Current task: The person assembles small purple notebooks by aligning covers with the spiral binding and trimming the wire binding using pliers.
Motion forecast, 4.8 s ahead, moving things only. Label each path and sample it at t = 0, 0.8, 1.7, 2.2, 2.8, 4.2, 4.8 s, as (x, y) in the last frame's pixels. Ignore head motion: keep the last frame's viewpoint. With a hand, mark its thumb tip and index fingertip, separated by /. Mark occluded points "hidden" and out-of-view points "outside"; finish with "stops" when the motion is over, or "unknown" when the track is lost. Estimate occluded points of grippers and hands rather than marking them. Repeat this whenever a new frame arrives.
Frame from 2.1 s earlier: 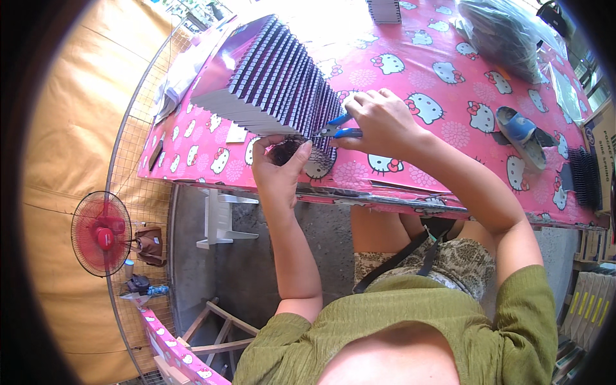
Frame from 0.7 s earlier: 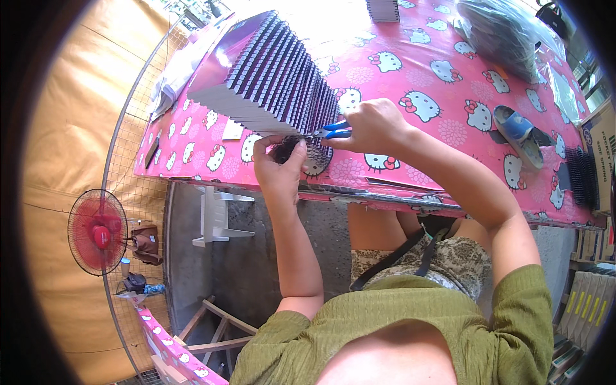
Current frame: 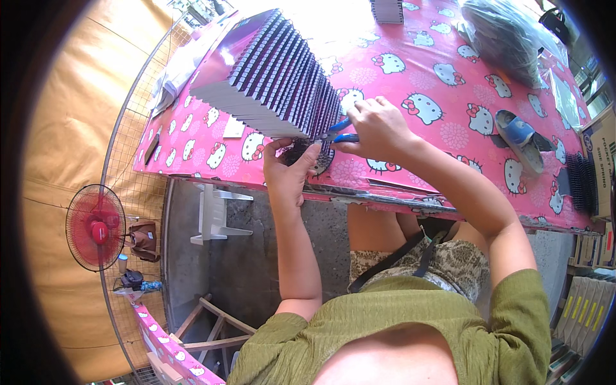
blue-handled cutting pliers: (337, 134) (341, 143) (345, 146) (348, 147) (348, 151) (350, 152) (445, 117)
bunch of black wire offcuts: (295, 154) (302, 157) (307, 161) (311, 163) (308, 166) (319, 166) (445, 72)
left hand: (312, 144)/(292, 141) (319, 152)/(298, 146) (325, 156)/(306, 150) (329, 158)/(309, 153) (326, 160)/(309, 156) (334, 164)/(313, 158) (466, 78)/(451, 66)
right hand: (338, 143)/(360, 121) (343, 159)/(367, 139) (345, 157)/(366, 138) (347, 160)/(367, 137) (348, 165)/(369, 145) (358, 163)/(371, 150) (451, 97)/(430, 120)

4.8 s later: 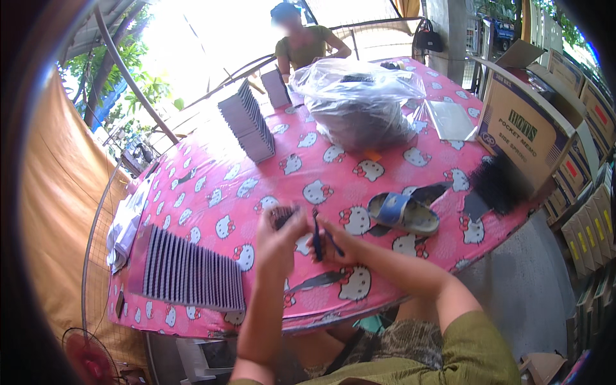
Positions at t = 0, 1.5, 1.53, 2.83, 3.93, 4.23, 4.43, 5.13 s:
blue-handled cutting pliers: (320, 239) (317, 243) (308, 248) (188, 290) (192, 294) (197, 295) stops
left hand: (300, 213)/(290, 205) (153, 165)/(148, 143) (153, 185)/(149, 160) (167, 250)/(170, 258) (173, 250)/(176, 258) stops
right hand: (317, 218)/(308, 248) (309, 235)/(307, 242) (300, 244)/(299, 245) (188, 297)/(190, 282) (198, 302)/(188, 278) (194, 297)/(202, 287) (207, 303)/(197, 278) (208, 300)/(196, 279)

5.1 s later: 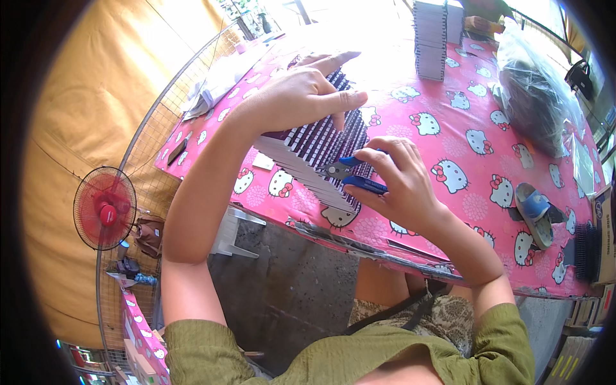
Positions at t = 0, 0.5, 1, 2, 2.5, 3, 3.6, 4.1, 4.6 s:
blue-handled cutting pliers: (352, 174) (364, 180) (356, 177) (359, 182) (355, 176) (359, 181) (361, 183) (367, 190) (360, 192)
left hand: (359, 102)/(335, 117) (361, 117)/(343, 117) (293, 159)/(330, 148) (302, 155)/(331, 154) (303, 155)/(321, 156) (312, 162)/(332, 158) (312, 161)/(335, 160) (316, 168)/(338, 166) (319, 170)/(354, 168)
right hand: (353, 186)/(362, 153) (358, 195)/(364, 171) (357, 194)/(363, 160) (355, 176)/(366, 181) (356, 185)/(369, 177) (360, 193)/(369, 166) (360, 197)/(369, 170) (365, 205)/(371, 178) (358, 199)/(365, 194)

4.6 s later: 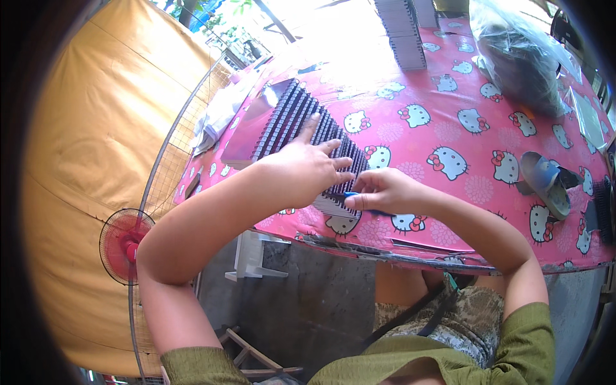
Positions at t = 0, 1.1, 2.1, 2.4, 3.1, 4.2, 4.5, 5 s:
blue-handled cutting pliers: (352, 197) (360, 197) (356, 198) (359, 197) (364, 201) (372, 205) (377, 215) (372, 209)
left hand: (308, 183)/(342, 175) (311, 182)/(330, 178) (317, 190)/(344, 180) (312, 191)/(334, 181) (318, 189)/(349, 179) (329, 196)/(352, 190) (334, 200)/(356, 190) (334, 204)/(353, 194)
right hand: (349, 204)/(360, 198) (358, 210)/(363, 189) (359, 207)/(371, 196) (363, 208)/(367, 182) (362, 210)/(376, 199) (376, 218)/(379, 193) (364, 209)/(383, 211) (372, 217)/(380, 200)

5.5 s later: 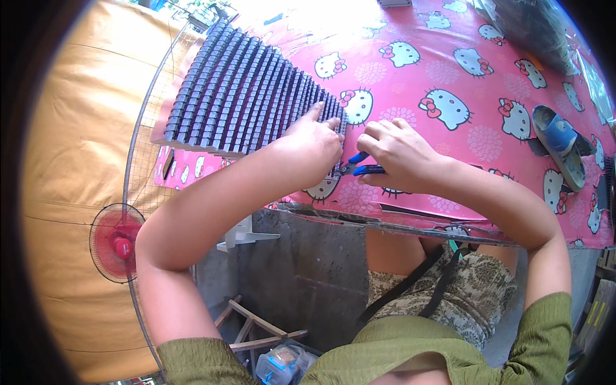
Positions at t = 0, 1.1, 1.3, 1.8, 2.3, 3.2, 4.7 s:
blue-handled cutting pliers: (358, 166) (360, 167) (356, 167) (355, 168) (367, 174) (352, 169) (528, 176)
stack of purple spiral notebooks: (252, 103) (252, 103) (252, 103) (252, 103) (252, 103) (252, 103) (269, 106)
left hand: (312, 164)/(333, 152) (308, 172)/(333, 157) (307, 168)/(328, 157) (310, 169)/(331, 158) (308, 171)/(329, 161) (318, 170)/(341, 154) (302, 177)/(296, 157)
right hand: (364, 177)/(365, 147) (367, 180)/(370, 154) (364, 179)/(362, 150) (368, 177)/(354, 146) (351, 175)/(373, 167) (360, 177)/(373, 162) (456, 240)/(465, 202)

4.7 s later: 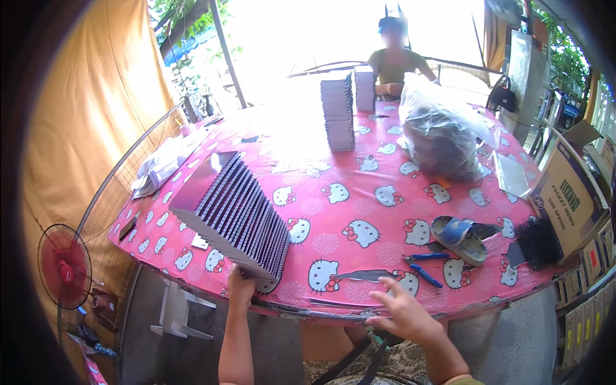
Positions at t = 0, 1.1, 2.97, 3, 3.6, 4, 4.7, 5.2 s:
blue-handled cutting pliers: (422, 266) (422, 266) (422, 267) (423, 264) (274, 210) (276, 206) (288, 213) (280, 216)
stack of purple spiral notebooks: (236, 217) (276, 210) (251, 208) stops
left hand: (251, 278)/(247, 262) (247, 270)/(231, 262) (244, 227)/(228, 211) (248, 227)/(231, 212) (244, 221)/(234, 214) (243, 219)/(237, 213) (236, 215)/(226, 216) (237, 216)/(227, 218)
right hand: (370, 319)/(374, 293) (316, 221)/(303, 233) (416, 275)/(426, 253) (418, 273)/(427, 254) (275, 224)/(280, 193) (275, 220)/(283, 191) (274, 229)/(315, 208) (273, 233)/(316, 221)

